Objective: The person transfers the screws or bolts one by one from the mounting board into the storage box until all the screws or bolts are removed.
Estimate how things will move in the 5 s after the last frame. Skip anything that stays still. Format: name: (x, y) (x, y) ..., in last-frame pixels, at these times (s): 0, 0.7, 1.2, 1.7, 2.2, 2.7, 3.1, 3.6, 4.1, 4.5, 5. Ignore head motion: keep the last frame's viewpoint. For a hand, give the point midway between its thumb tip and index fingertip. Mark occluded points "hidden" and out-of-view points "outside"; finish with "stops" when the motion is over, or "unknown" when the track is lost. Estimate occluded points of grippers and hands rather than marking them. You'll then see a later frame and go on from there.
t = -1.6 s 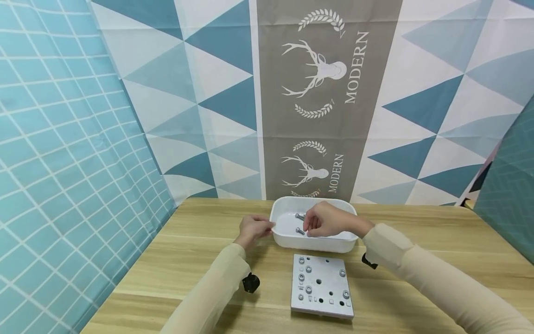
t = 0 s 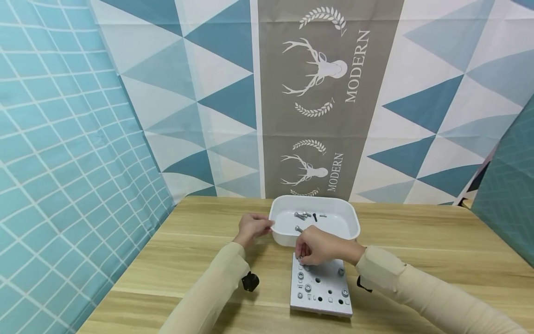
silver bolt: (300, 258) (299, 259) (299, 257) (307, 245) (315, 230) (318, 220) (312, 209) (307, 198) (308, 200) (309, 225) hidden
right hand: (295, 264) (294, 261) (294, 258) (302, 246) (311, 231) (313, 220) (308, 209) (303, 198) (303, 200) (307, 201) (309, 213)

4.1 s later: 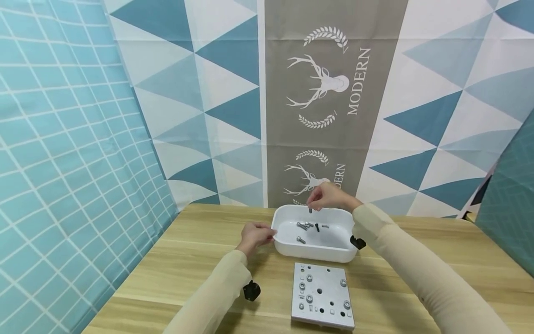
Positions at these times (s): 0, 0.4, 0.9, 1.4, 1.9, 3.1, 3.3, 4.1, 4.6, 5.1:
silver bolt: (310, 209) (311, 233) hidden hidden hidden hidden hidden hidden hidden hidden
right hand: (306, 208) (309, 210) (311, 221) (310, 235) (308, 251) (300, 289) (299, 290) (299, 288) stops

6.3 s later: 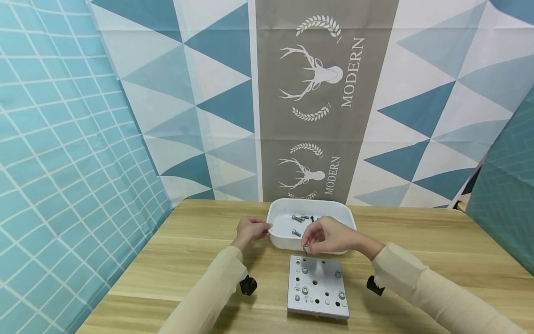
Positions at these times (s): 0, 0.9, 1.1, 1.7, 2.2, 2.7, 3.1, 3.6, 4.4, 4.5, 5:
silver bolt: (305, 250) (307, 223) (308, 221) (308, 210) (307, 205) hidden hidden hidden hidden hidden hidden
right hand: (303, 251) (307, 224) (306, 221) (306, 209) (304, 205) (302, 206) (303, 211) (300, 225) (298, 246) (297, 250) (296, 267)

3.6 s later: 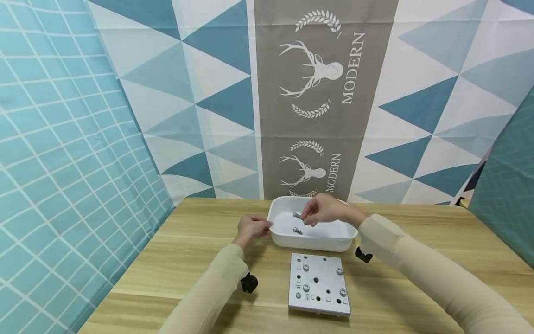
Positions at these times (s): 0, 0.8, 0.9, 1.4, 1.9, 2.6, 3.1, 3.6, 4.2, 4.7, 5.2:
right hand: (301, 223) (298, 244) (297, 248) (296, 265) (295, 283) (294, 300) (294, 300) (293, 300) (293, 300) (293, 297) (294, 289)

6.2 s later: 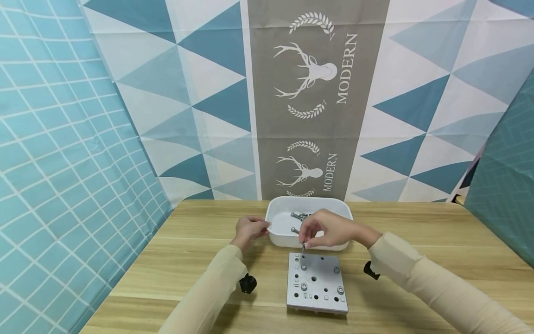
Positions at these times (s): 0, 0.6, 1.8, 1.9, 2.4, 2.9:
silver bolt: (304, 248) (308, 234) (304, 213) (304, 212) (303, 209) hidden
right hand: (300, 249) (304, 236) (302, 214) (302, 213) (300, 209) (303, 209)

